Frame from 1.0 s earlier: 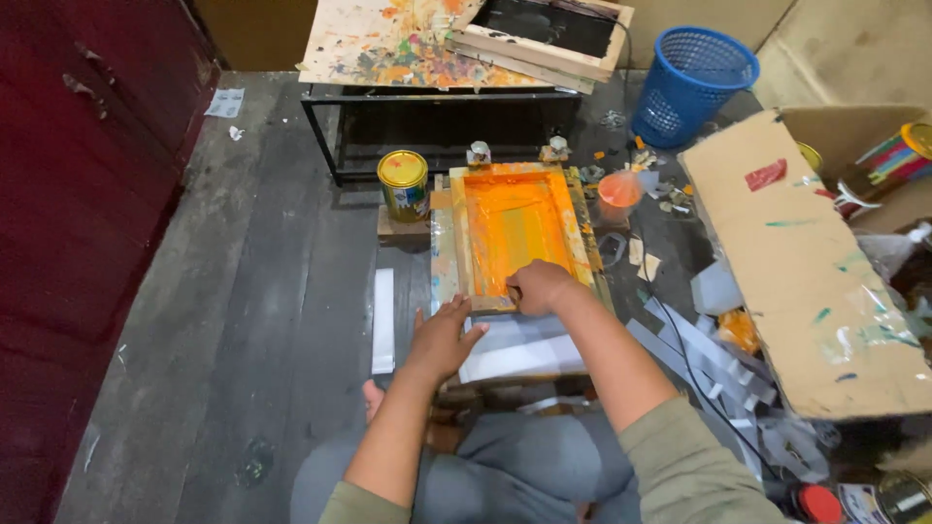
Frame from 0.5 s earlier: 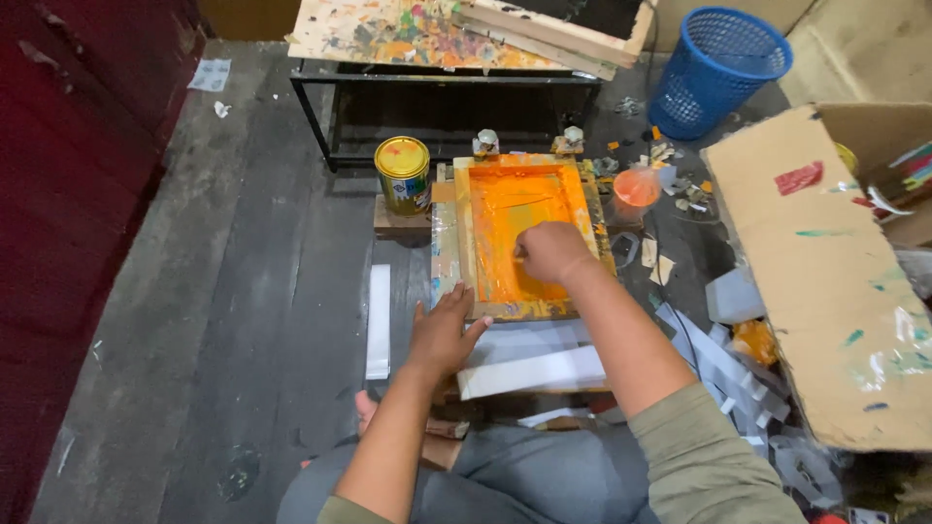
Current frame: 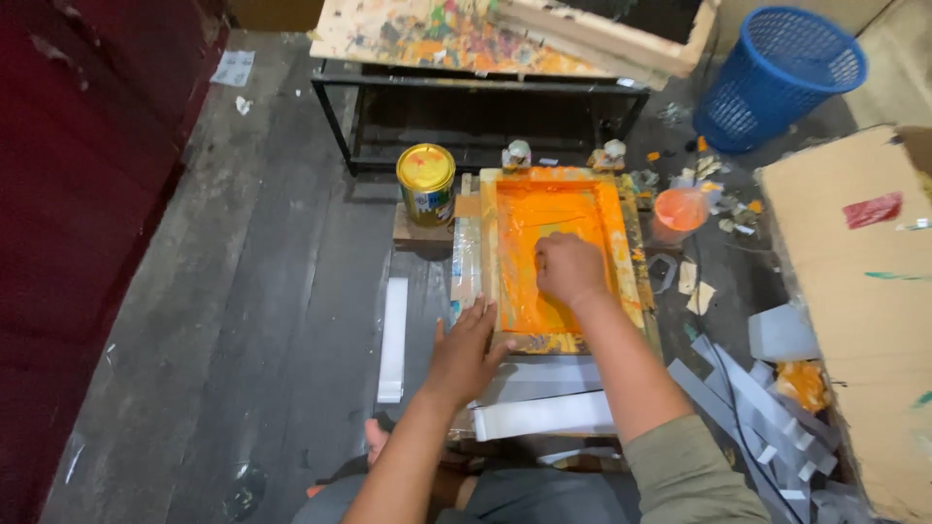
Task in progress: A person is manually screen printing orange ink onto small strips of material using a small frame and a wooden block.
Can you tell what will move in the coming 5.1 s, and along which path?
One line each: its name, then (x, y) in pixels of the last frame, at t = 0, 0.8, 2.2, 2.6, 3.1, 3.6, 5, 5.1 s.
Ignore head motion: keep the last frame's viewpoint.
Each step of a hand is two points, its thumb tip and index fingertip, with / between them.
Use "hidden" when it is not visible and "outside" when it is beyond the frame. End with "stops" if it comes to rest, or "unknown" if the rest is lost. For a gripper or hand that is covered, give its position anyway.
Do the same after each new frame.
small wooden squeegee block: (540, 263) (547, 301) (549, 303) (540, 250) (546, 320) (547, 285) (547, 274) (544, 264)
left hand: (514, 343)/(493, 305) (511, 358)/(494, 323) (512, 353)/(495, 321) (523, 342)/(497, 307) (510, 361)/(496, 327) (517, 351)/(499, 316) stops
right hand: (548, 265)/(540, 257) (563, 307)/(549, 306) (564, 314)/(549, 307) (552, 263)/(539, 243) (563, 333)/(549, 332) (568, 298)/(553, 294) (557, 281)/(544, 279) (556, 270)/(543, 273)

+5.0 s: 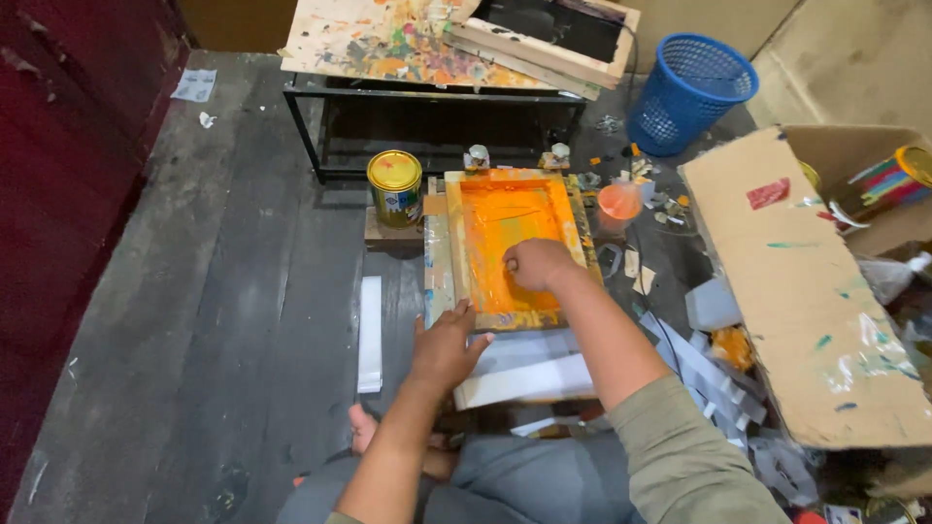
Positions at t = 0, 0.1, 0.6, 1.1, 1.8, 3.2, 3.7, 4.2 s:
small wooden squeegee block: (511, 263) (509, 255) (510, 261) (521, 303) (511, 239) (510, 235) (524, 304) (519, 267)
left hand: (488, 335)/(474, 309) (489, 332)/(473, 303) (491, 330)/(473, 302) (485, 347)/(471, 314) (494, 325)/(475, 298) (495, 331)/(479, 301) (488, 356)/(476, 320) (491, 337)/(478, 305)
right hand: (521, 269)/(509, 269) (519, 260)/(508, 263) (522, 267)/(511, 264) (534, 311)/(516, 302) (519, 246)/(515, 249) (515, 242)/(513, 243) (535, 307)/(518, 299) (532, 272)/(521, 274)

